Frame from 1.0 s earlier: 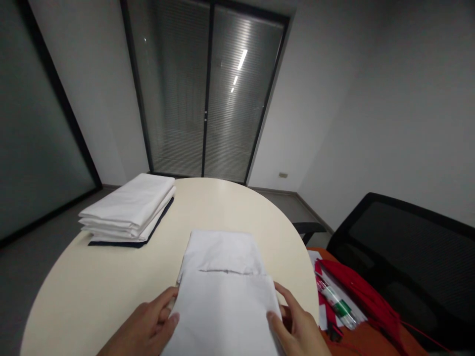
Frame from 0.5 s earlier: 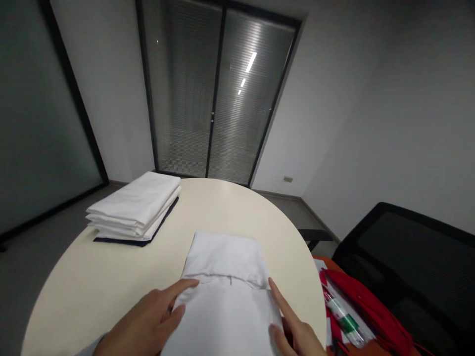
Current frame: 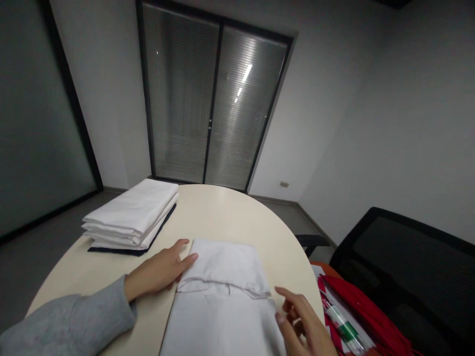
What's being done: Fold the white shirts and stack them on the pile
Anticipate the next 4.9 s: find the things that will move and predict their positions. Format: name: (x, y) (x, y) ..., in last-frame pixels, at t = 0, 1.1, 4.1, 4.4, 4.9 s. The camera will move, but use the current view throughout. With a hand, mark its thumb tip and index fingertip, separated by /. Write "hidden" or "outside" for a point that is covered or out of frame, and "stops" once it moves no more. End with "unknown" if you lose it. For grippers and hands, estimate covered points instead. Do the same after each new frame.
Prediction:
white shirt: (223, 302) (223, 288) (207, 330) (216, 331) (208, 332)
left hand: (197, 253)/(191, 245) (198, 251)/(199, 234) (178, 314)/(194, 272) outside/(221, 311) (204, 349)/(218, 310)

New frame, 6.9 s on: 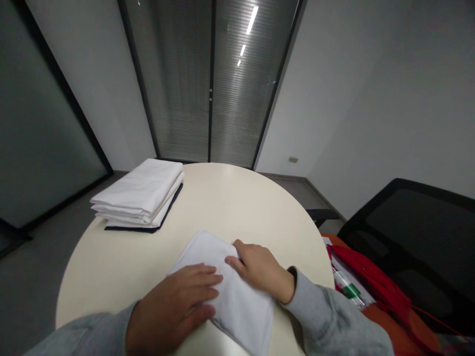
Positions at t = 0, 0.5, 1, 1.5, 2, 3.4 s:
white shirt: (224, 287) (227, 295) (228, 297) (214, 286) (214, 271) (268, 198)
left hand: (211, 304)/(224, 286) (229, 269)/(235, 244) (229, 269)/(233, 243) (217, 245)/(209, 255) (215, 236)/(206, 238) (174, 197)/(167, 178)
right hand: (227, 258)/(234, 254) (238, 278)/(235, 250) (238, 269)/(235, 253) (221, 260)/(217, 250) (220, 248)/(228, 249) (263, 188)/(267, 184)

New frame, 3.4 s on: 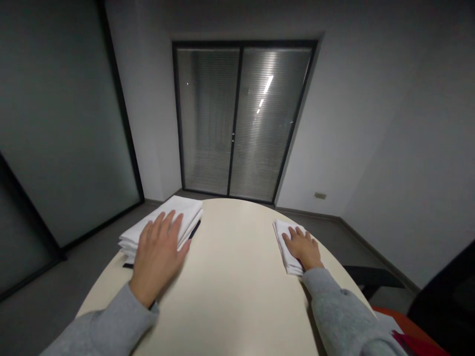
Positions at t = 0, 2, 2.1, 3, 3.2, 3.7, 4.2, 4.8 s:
white shirt: (292, 247) (302, 253) stops
white shirt: (163, 222) (238, 264) (235, 268) (235, 267) (232, 270) (223, 316) (228, 313) (231, 279)
left hand: (189, 241)/(187, 219) (229, 214)/(233, 208) (237, 223)/(242, 214) (232, 244)/(236, 239) (233, 235)/(236, 228) (234, 237)/(239, 226) outside outside
right hand: (285, 234)/(290, 228) (273, 249)/(262, 251) (268, 254)/(265, 250) (265, 278)/(261, 268) (264, 298)/(256, 284) outside (237, 353)/(228, 313) (241, 215)/(243, 208)

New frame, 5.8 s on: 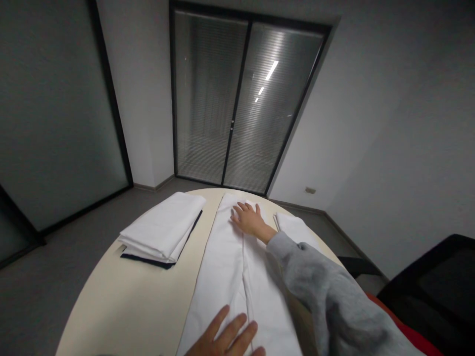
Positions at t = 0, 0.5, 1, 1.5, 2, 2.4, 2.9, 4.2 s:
white shirt: (236, 269) (239, 282) (242, 298) (242, 301) (243, 288) (250, 276) (249, 278) (247, 307)
right hand: (234, 215)/(235, 207) (241, 269)/(243, 269) (268, 259)/(262, 261) (321, 271)/(316, 264) (246, 292)/(242, 265) (249, 291)/(244, 265) (249, 291)/(244, 265) (233, 290)/(229, 264)

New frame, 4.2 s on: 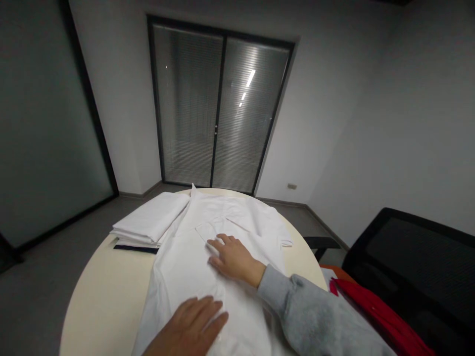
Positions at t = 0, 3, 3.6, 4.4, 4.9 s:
white shirt: (221, 269) (215, 273) (215, 275) (210, 269) (199, 261)
left hand: (213, 349)/(223, 329) outside/(188, 313) (189, 355)/(188, 313) (165, 318)/(168, 284) (90, 292)/(87, 276)
right hand: (211, 260)/(208, 242) (240, 238)/(244, 223) (242, 234)/(248, 222) (244, 213)/(245, 201) (219, 197)/(219, 164)

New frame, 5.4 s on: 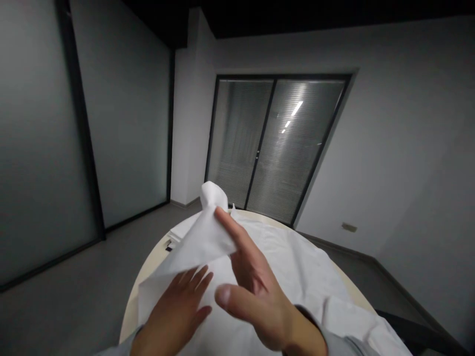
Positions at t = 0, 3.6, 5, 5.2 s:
white shirt: (245, 282) (249, 289) (246, 317) (249, 317)
left hand: (208, 301)/(215, 276) (181, 320)/(188, 292) (193, 274)/(190, 274) (193, 276)/(190, 274)
right hand: (211, 298)/(217, 212) (293, 267)/(300, 282) unknown

